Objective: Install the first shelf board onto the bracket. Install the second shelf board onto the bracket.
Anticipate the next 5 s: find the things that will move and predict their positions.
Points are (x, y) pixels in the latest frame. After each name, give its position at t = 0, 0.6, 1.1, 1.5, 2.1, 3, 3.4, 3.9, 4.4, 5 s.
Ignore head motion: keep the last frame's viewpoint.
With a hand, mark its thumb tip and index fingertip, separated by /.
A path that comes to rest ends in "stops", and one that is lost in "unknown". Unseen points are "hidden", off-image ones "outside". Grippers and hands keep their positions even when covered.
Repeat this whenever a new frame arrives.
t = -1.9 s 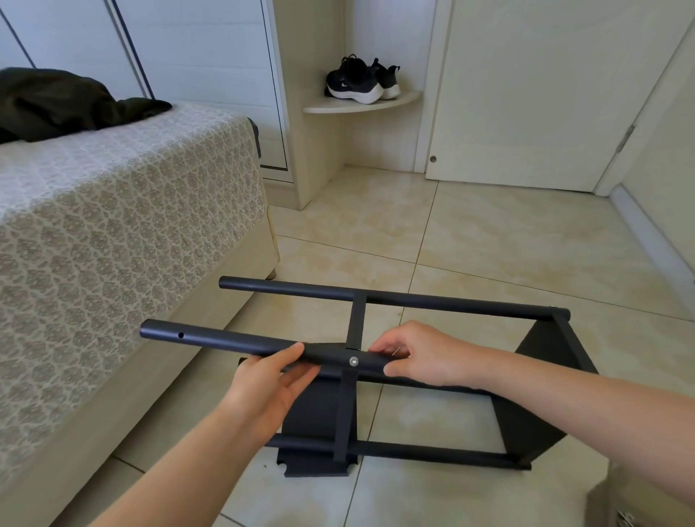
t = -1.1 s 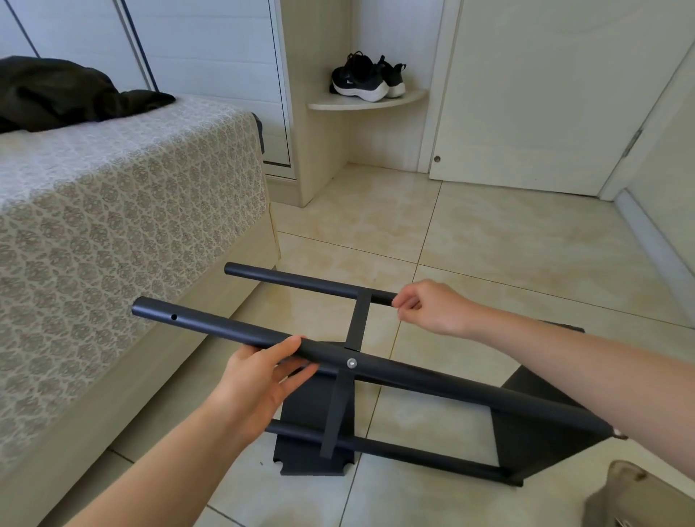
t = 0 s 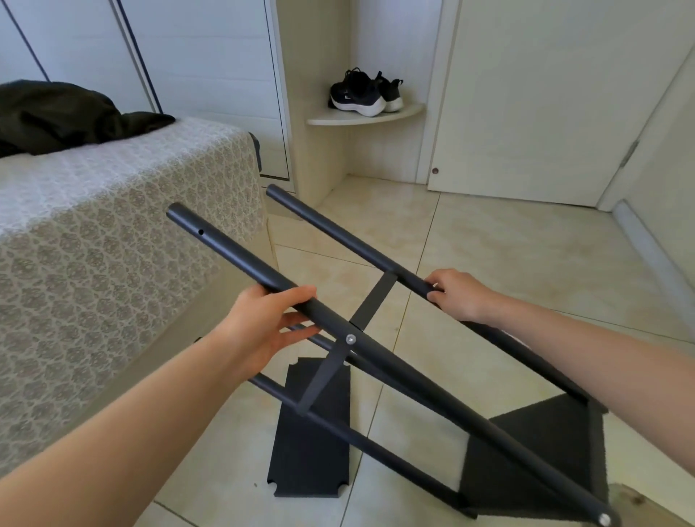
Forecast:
black four-post shelf rack: (353, 342) (411, 294) (474, 333) (481, 371) (470, 386) (461, 393) (470, 403) (464, 396) stops
left hand: (316, 291)/(307, 288) (391, 230)/(379, 202) (431, 277)/(441, 231) (434, 341)/(445, 281) (403, 392)/(411, 352) (386, 463)/(369, 451) (502, 498)/(476, 489) (495, 453)/(479, 430) (495, 465)/(481, 434) (493, 489)/(473, 444)
right hand: (429, 291)/(425, 289) (510, 316)/(513, 308) (540, 415)/(551, 371) (537, 468)/(549, 424) (523, 491)/(528, 444) (524, 491)/(528, 460) (542, 477)/(558, 455) (565, 460)/(575, 418) (568, 463)/(577, 424) (567, 455)/(567, 406)

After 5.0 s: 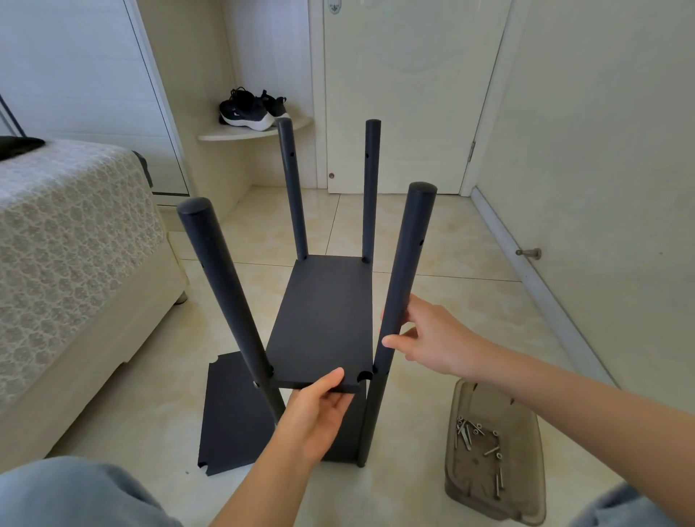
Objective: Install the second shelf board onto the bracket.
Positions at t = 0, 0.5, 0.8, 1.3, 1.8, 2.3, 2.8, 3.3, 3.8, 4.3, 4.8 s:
black four-post shelf rack: (325, 319) (325, 317) (329, 318) (330, 313) (347, 307) stops
translucent plastic hardware box: (494, 452) (494, 452) (494, 452) (494, 452) (494, 452) (494, 452) (494, 444) (453, 467) (441, 475) stops
left hand: (346, 376)/(341, 358) (350, 367)/(346, 353) (355, 368)/(353, 351) (356, 361)/(355, 344) (377, 354)/(371, 336) (375, 354)/(371, 338) (374, 353)/(370, 337) (373, 356)/(368, 341) stops
right hand: (378, 335)/(377, 307) (380, 343)/(381, 317) (370, 350)/(366, 324) (372, 341)/(367, 315) (407, 330)/(408, 305) (449, 391)/(449, 383) (440, 455)/(455, 459) (399, 506)/(416, 498) (416, 471)/(418, 480) (407, 468)/(406, 444) (409, 479)/(403, 456)

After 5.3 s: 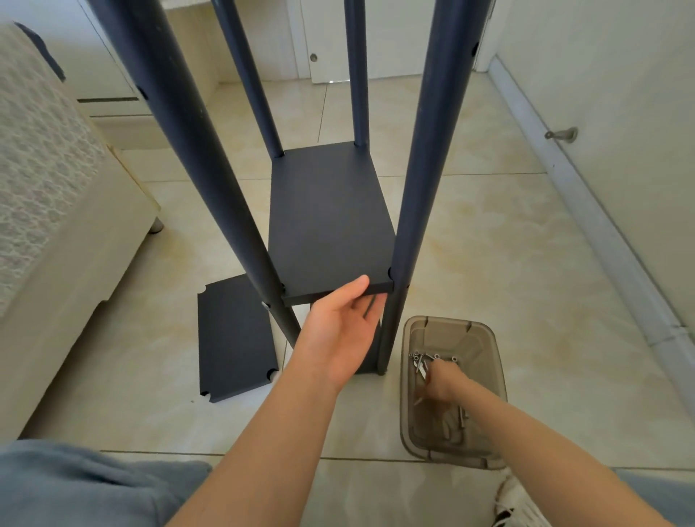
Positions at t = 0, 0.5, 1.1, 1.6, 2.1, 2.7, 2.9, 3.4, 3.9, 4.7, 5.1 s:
long silver bolt: hidden (442, 339) (423, 292) (421, 294) (419, 293) (412, 289) (410, 289) (410, 288) hidden hidden hidden
right hand: (425, 390)/(431, 387) (452, 334)/(457, 342) (432, 306)/(435, 313) (425, 304)/(425, 311) (422, 302)/(423, 307) (413, 292)/(416, 300) (410, 289)/(412, 297) (410, 287)/(414, 299) (405, 294)/(408, 273) (403, 286)/(393, 239) (396, 284)/(362, 248)

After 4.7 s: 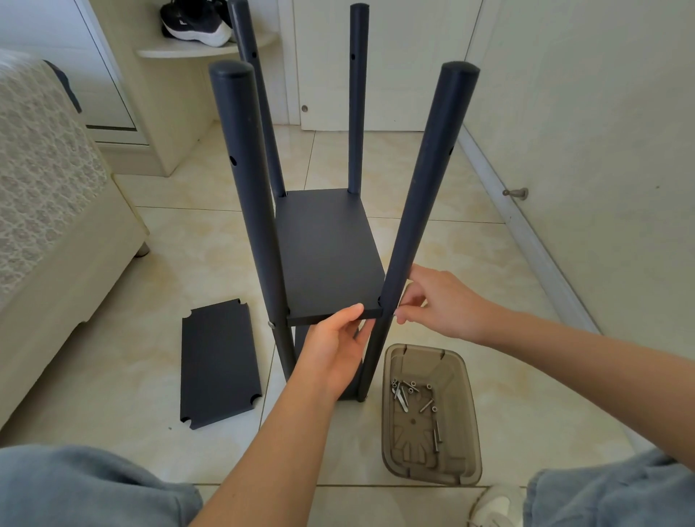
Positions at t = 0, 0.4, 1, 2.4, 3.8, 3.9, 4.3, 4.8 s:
black four-post shelf rack: (327, 254) (322, 256) (305, 257) (303, 258) (306, 261) (307, 261) (319, 262) (324, 260)
left hand: (366, 308)/(364, 296) (357, 310)/(356, 296) (314, 325)/(310, 347) (358, 324)/(329, 284) (352, 323)/(325, 299) stops
right hand: (391, 312)/(383, 272) (385, 310)/(358, 278) (357, 328)/(333, 307) (351, 301)/(344, 305) (409, 393)/(408, 400) (411, 392)/(410, 401) (415, 396)/(409, 398) (429, 381)/(423, 381)

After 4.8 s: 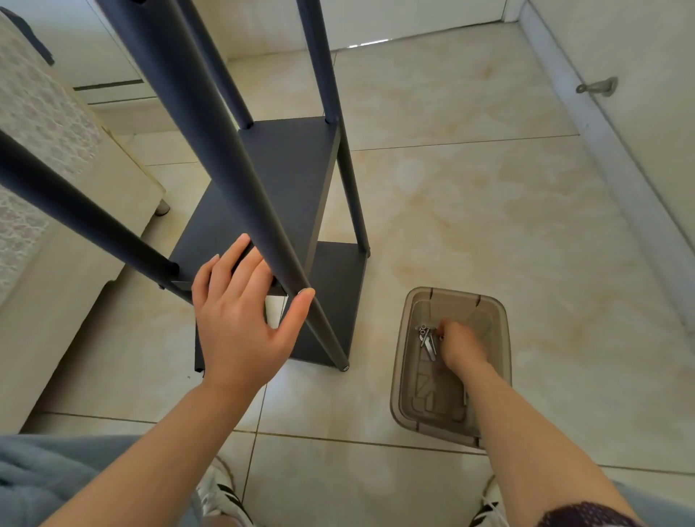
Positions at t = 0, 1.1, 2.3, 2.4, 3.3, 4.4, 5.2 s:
black four-post shelf rack: (266, 201) (257, 202) (244, 198) (228, 193) (155, 202) (168, 230) (188, 279)
small silver nut: hidden hidden hidden hidden hidden (224, 226) (224, 287)
left hand: (303, 278)/(281, 251) (306, 281)/(288, 252) (298, 279)/(286, 207) (284, 272)/(274, 201) (195, 223)/(171, 181) (179, 250)/(168, 216) (204, 318)/(180, 293)
right hand: (450, 337)/(444, 336) (422, 303)/(426, 318) (307, 254)/(297, 274) (298, 247)/(289, 270) (219, 198)/(223, 224) (224, 215)/(222, 232) (219, 278)/(228, 289)

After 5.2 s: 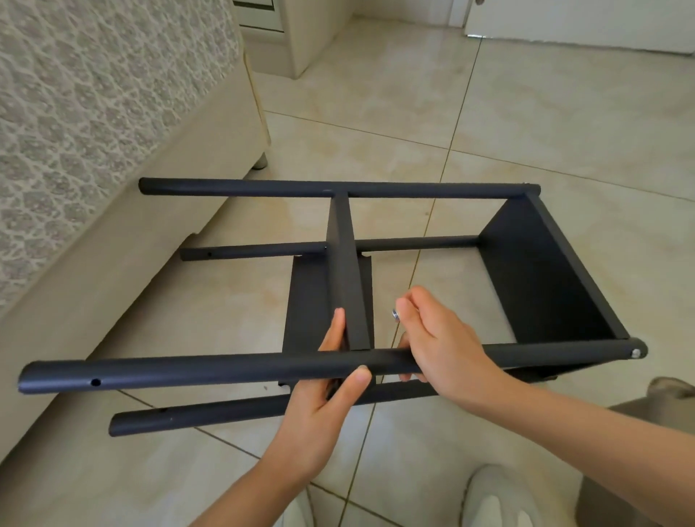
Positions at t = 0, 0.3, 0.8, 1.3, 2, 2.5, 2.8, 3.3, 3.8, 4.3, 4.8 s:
black four-post shelf rack: (350, 288) (351, 290) (345, 301) (344, 301) (344, 295) (343, 288) (339, 286) (344, 286) stops
small silver nut: (395, 314) (393, 319) (380, 343) (380, 343) (383, 345) (359, 351) hidden hidden hidden hidden hidden
left hand: (370, 358)/(337, 307) (368, 359)/(337, 311) (357, 391)/(345, 341) (358, 388)/(339, 429) (356, 391)/(363, 308) (354, 391)/(362, 312) (349, 395)/(358, 313) (352, 387)/(355, 310) (351, 388)/(360, 319) stops
right hand: (394, 300)/(395, 316) (396, 306)/(395, 324) (381, 327)/(383, 342) (380, 328)/(383, 341) (378, 326)/(381, 348) (350, 345)/(354, 363) (346, 373)/(338, 378) (344, 368)/(342, 374) (348, 371)/(347, 377) (347, 371)/(344, 382) (346, 371)/(351, 380)

